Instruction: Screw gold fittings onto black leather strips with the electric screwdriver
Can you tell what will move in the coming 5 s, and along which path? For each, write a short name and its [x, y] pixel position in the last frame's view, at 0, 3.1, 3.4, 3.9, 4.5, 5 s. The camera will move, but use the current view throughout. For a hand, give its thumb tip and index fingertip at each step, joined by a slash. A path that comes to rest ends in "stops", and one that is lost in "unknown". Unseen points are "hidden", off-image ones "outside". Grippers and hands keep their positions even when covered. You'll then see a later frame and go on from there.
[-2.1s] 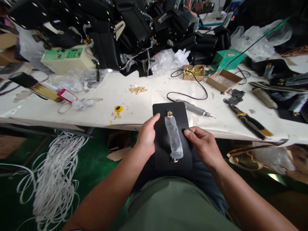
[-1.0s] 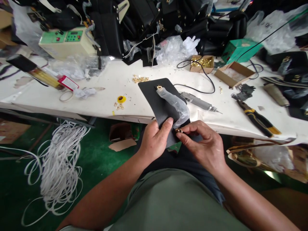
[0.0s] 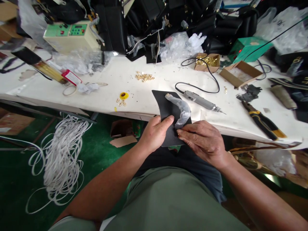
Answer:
black leather panel with plastic-wrapped handle and beige backing: [172, 118] [138, 105] [132, 131] [126, 140] [120, 139] [115, 139]
left hand: [174, 117]/[174, 123] [128, 100]/[132, 98] [126, 124]/[131, 123] [119, 132]/[123, 131] [114, 132]/[119, 131] [110, 132]/[114, 130]
right hand: [184, 139]/[177, 134] [158, 118]/[148, 114] [149, 149]/[144, 145] [126, 107]/[126, 108] [122, 107]/[125, 106] [117, 109]/[123, 112]

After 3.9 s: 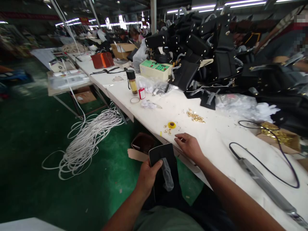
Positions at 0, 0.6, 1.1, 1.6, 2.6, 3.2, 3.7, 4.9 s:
black leather panel with plastic-wrapped handle and beige backing: [165, 172] [160, 168] [158, 166] [172, 167] [187, 172] [187, 168] [203, 176] [218, 190]
small gold fitting: hidden [168, 132] [175, 140] [175, 160] [190, 167] [191, 166] hidden hidden
left hand: [163, 160]/[163, 158] [159, 157]/[160, 156] [158, 156]/[159, 154] [172, 164]/[171, 161] [185, 174]/[187, 173] [186, 173]/[188, 171] [203, 189]/[203, 165] [223, 164]/[219, 161]
right hand: [176, 138]/[174, 137] [169, 133]/[171, 133] [174, 140]/[174, 142] [177, 162]/[175, 162] [191, 169]/[189, 171] [190, 174]/[189, 168] [205, 171]/[198, 169] [228, 165]/[230, 172]

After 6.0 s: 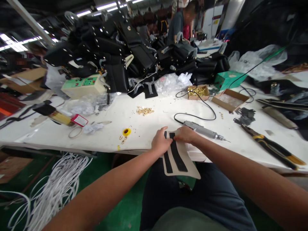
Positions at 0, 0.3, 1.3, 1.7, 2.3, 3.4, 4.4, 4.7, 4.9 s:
black leather panel with plastic-wrapped handle and beige backing: [178, 155] [172, 156] [171, 154] [170, 157] [172, 154] [173, 149] [168, 154] stops
left hand: [171, 140]/[168, 128] [172, 141]/[174, 138] [171, 138]/[172, 135] stops
right hand: [176, 139]/[177, 138] [176, 139]/[176, 139] [201, 125]/[201, 127] [191, 111]/[190, 111] [200, 106]/[200, 108] [220, 98]/[217, 98] [233, 121]/[232, 121] [233, 123]/[233, 123] [235, 122]/[233, 122]

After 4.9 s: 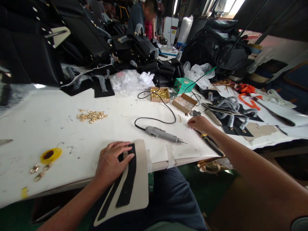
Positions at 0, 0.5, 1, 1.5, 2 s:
right hand: [190, 125]/[188, 126] [182, 120]/[182, 122] [182, 121]/[182, 123] [182, 120]/[182, 122] [182, 124]/[183, 125]

